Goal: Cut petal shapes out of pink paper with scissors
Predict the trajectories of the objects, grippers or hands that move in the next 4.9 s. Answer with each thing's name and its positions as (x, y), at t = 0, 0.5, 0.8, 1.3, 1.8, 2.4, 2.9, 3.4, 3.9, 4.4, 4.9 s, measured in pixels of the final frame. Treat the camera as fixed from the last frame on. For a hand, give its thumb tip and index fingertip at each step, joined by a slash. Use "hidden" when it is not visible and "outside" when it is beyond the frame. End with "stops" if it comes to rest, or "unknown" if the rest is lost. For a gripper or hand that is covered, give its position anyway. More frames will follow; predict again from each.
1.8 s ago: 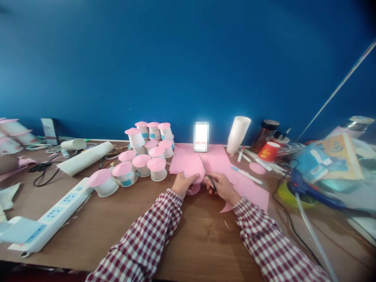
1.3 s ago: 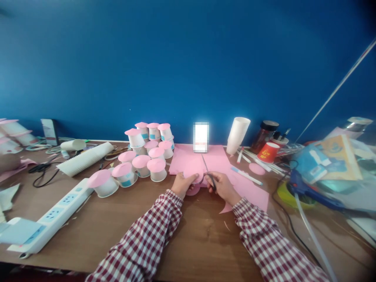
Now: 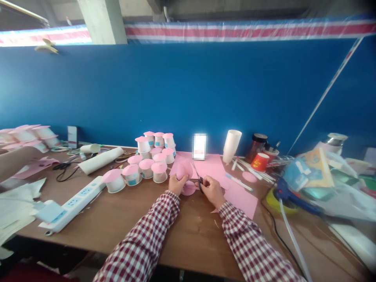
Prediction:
dark-handled scissors: (199, 179) (205, 178) (204, 180) (206, 181) (207, 180) (204, 180) (206, 177) (205, 175) (208, 172) (208, 173) (204, 174)
pink paper petal piece: (184, 169) (185, 171) (185, 172) (185, 171) (185, 171) (186, 172) (186, 171) (188, 173) (181, 161) (181, 161) (185, 163)
left hand: (189, 174)/(186, 180) (189, 177)/(186, 181) (189, 177)/(186, 181) (190, 176)/(186, 180) (188, 176)/(186, 180) (189, 177)/(187, 181) (189, 177)/(187, 180) (192, 176)/(190, 176) (183, 165)/(183, 166) (183, 166)/(183, 167) (188, 169)/(187, 169)
right hand: (198, 182)/(206, 188) (202, 181)/(207, 186) (201, 182)/(208, 187) (202, 181)/(210, 185) (204, 178)/(210, 183) (201, 180)/(209, 185) (203, 180)/(207, 180) (205, 179)/(205, 172) (206, 175)/(208, 168) (206, 175)/(207, 169) (204, 178)/(204, 171)

